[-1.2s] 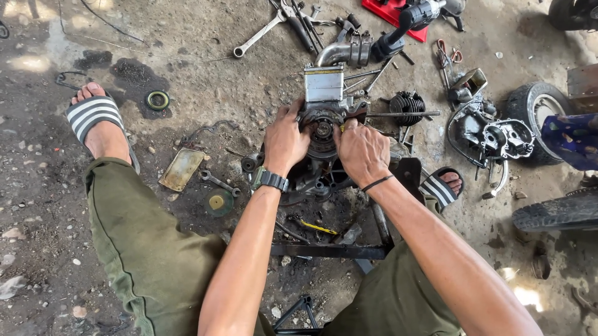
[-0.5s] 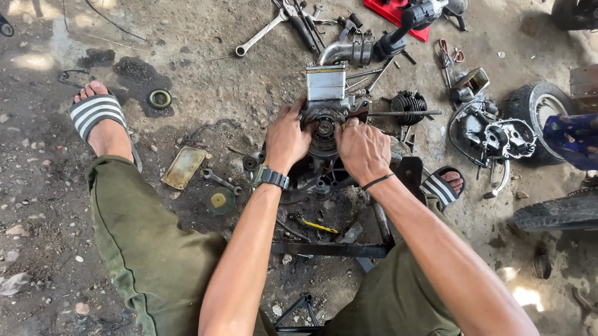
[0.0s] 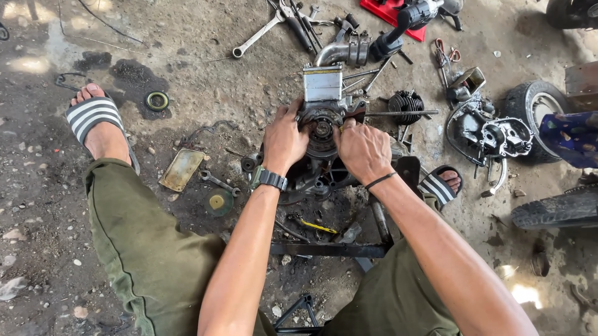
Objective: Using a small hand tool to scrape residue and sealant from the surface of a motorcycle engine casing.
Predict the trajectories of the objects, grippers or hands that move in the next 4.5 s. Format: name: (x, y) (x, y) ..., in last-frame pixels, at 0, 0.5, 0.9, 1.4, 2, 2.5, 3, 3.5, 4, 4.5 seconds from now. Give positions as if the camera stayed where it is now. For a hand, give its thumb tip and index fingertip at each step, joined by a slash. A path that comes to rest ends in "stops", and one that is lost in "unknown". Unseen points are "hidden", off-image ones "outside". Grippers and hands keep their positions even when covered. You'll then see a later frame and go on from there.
small yellow-handled scraper: (341, 128) (341, 128) (342, 128) (341, 129) (341, 127) (341, 128) (341, 127) (341, 129) (341, 130) (342, 147)
left hand: (313, 127)/(304, 101) (310, 129)/(304, 102) (311, 128)/(304, 101) (309, 127)/(302, 101) (314, 124)/(303, 102) (312, 127)/(303, 102) (310, 125)/(302, 101) (314, 127)/(303, 103) (315, 127)/(305, 104) (305, 129)/(291, 118)
right hand: (337, 132)/(351, 137) (337, 132)/(351, 138) (334, 128)/(349, 138) (335, 131)/(349, 138) (335, 128)/(349, 137) (334, 130)/(349, 139) (335, 125)/(348, 138) (333, 128)/(348, 138) (334, 128)/(348, 137) (339, 157)/(343, 150)

